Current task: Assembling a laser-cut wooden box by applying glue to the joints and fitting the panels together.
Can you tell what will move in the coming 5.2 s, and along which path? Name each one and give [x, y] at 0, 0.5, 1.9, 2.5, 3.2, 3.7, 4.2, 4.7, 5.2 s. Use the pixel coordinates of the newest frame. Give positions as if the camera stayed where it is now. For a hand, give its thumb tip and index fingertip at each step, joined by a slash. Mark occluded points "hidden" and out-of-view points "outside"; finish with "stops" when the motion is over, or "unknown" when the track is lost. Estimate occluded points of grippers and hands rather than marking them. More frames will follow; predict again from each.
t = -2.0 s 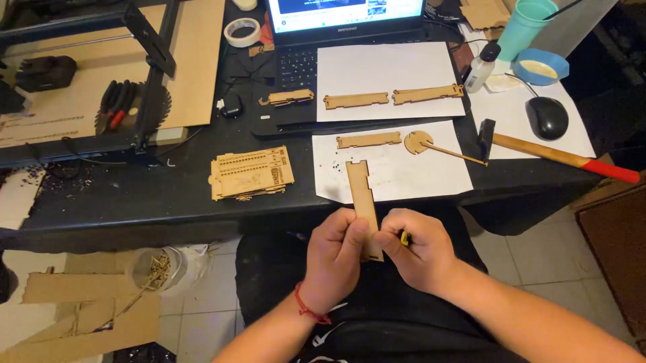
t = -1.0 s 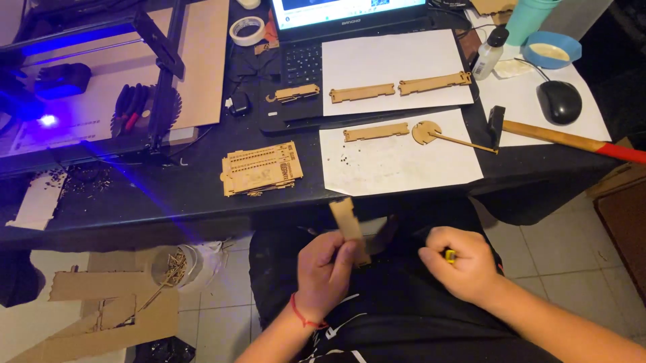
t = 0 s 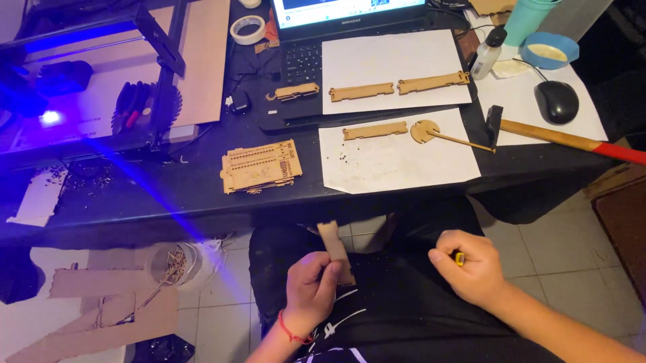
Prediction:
long notched wooden panel: [337, 254] [486, 240] [534, 251] [351, 214] [362, 202] [344, 193] [339, 198] [318, 184] [362, 207]
yellow utility knife: [459, 259] hidden hidden [432, 242] [447, 205] [432, 216] [426, 219] [459, 221] [468, 219]
left hand: [336, 264]/[338, 272] [459, 242]/[470, 255] [512, 259]/[509, 283] [349, 217]/[354, 233] [359, 204]/[368, 226] [339, 195]/[351, 218] [334, 201]/[344, 222] [314, 189]/[325, 204] [355, 208]/[361, 229]
right hand: [432, 250]/[443, 263] [314, 242]/[310, 244] [282, 291]/[307, 285] [419, 221]/[407, 228] [442, 202]/[432, 201] [423, 215]/[420, 213] [418, 225]/[411, 222] [426, 229]/[417, 212] [436, 223]/[431, 203]

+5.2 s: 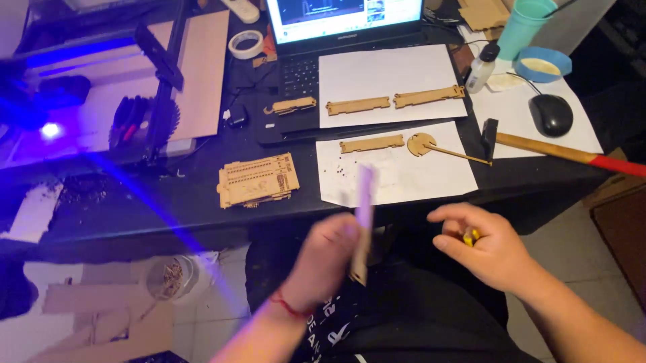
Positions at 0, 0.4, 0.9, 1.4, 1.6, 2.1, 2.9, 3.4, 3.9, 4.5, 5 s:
long notched wooden panel: [363, 226] [394, 255] [350, 203] [355, 210] [355, 208] [400, 251] [399, 195] [363, 194] [343, 206] [365, 228] [363, 228]
yellow utility knife: [470, 237] [464, 231] [408, 238] [367, 218] [373, 245] [434, 209] [478, 194] [418, 235] [383, 192] [367, 185] [365, 192]
left hand: [356, 227]/[362, 247] [393, 250]/[388, 283] [336, 190]/[349, 221] [341, 193]/[353, 225] [340, 191]/[355, 222] [402, 252]/[382, 264] [369, 207]/[362, 195] [363, 224]/[366, 213] [331, 198]/[353, 205] [356, 212]/[371, 212] [354, 211]/[369, 215]
right hand: [438, 241]/[432, 220] [425, 234]/[422, 228] [424, 210]/[383, 231] [370, 210]/[376, 231] [368, 238]/[380, 248] [401, 217]/[407, 216] [452, 176]/[455, 180] [391, 220]/[402, 227] [381, 194]/[372, 194] [358, 183]/[364, 160] [363, 197]/[366, 181]

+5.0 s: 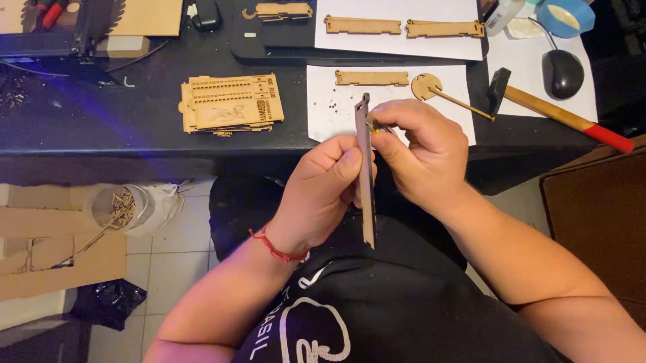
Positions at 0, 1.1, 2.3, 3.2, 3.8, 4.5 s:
long notched wooden panel: [365, 170] [367, 166] [371, 159] [338, 172] [344, 167] [375, 188]
yellow utility knife: [376, 127] [385, 169] [427, 146] [391, 194] [382, 190] [366, 143]
left hand: [358, 149]/[373, 156] [356, 145]/[362, 160] [366, 161]/[354, 162] [316, 126]/[334, 151] [323, 124]/[341, 138] [347, 145]/[354, 151]
right hand: [373, 133]/[379, 114] [375, 175]/[381, 156] [375, 149]/[380, 136] [392, 161]/[359, 184] [381, 174]/[362, 172] [364, 149]/[367, 134]

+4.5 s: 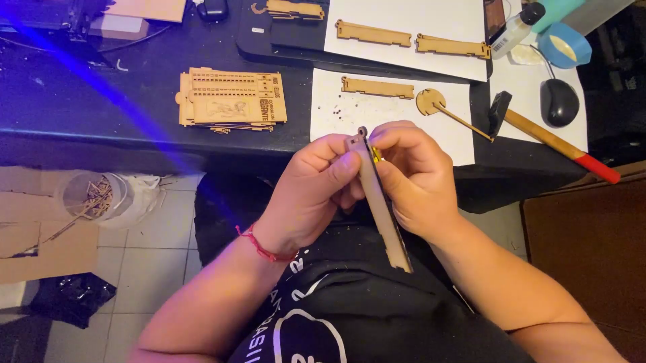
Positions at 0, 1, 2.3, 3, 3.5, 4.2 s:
long notched wooden panel: [380, 201] [368, 159] [371, 146] [372, 148] [370, 148] [364, 142]
yellow utility knife: [376, 154] [391, 186] [402, 181] [402, 183] [401, 185] [414, 204]
left hand: [355, 155]/[360, 161] [348, 118]/[358, 120] [345, 110]/[348, 113] [344, 114]/[350, 112] [342, 114]/[348, 112] [334, 111]/[338, 107]
right hand: [373, 161]/[377, 145] [391, 193]/[390, 177] [405, 222]/[380, 187] [410, 231]/[379, 187] [404, 229]/[380, 190] [392, 224]/[403, 207]

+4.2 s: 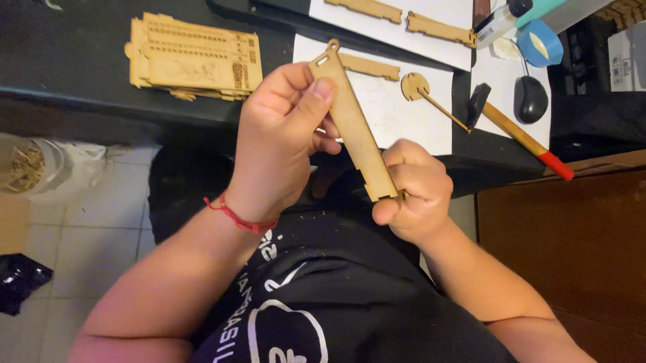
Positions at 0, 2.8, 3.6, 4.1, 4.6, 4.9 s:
long notched wooden panel: [355, 124] outside [366, 6] [361, 5] stops
yellow utility knife: [403, 195] outside outside [433, 96] [482, 212] [388, 233]
left hand: [326, 86]/[329, 81] outside outside unknown
right hand: [382, 216]/[389, 197] outside outside [396, 92]/[382, 75] [420, 226]/[414, 227] [374, 234]/[370, 218]

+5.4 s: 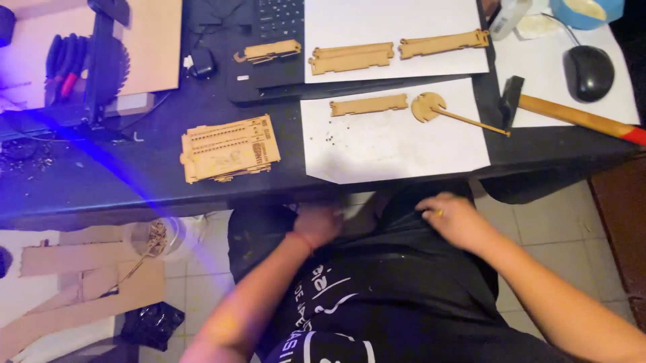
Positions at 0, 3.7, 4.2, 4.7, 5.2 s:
yellow utility knife: [438, 214] hidden [131, 162] stops
right hand: [423, 212]/[419, 205] [428, 228]/[419, 225] [442, 226]/[431, 222] [470, 133]/[469, 111] [453, 117]/[448, 113]

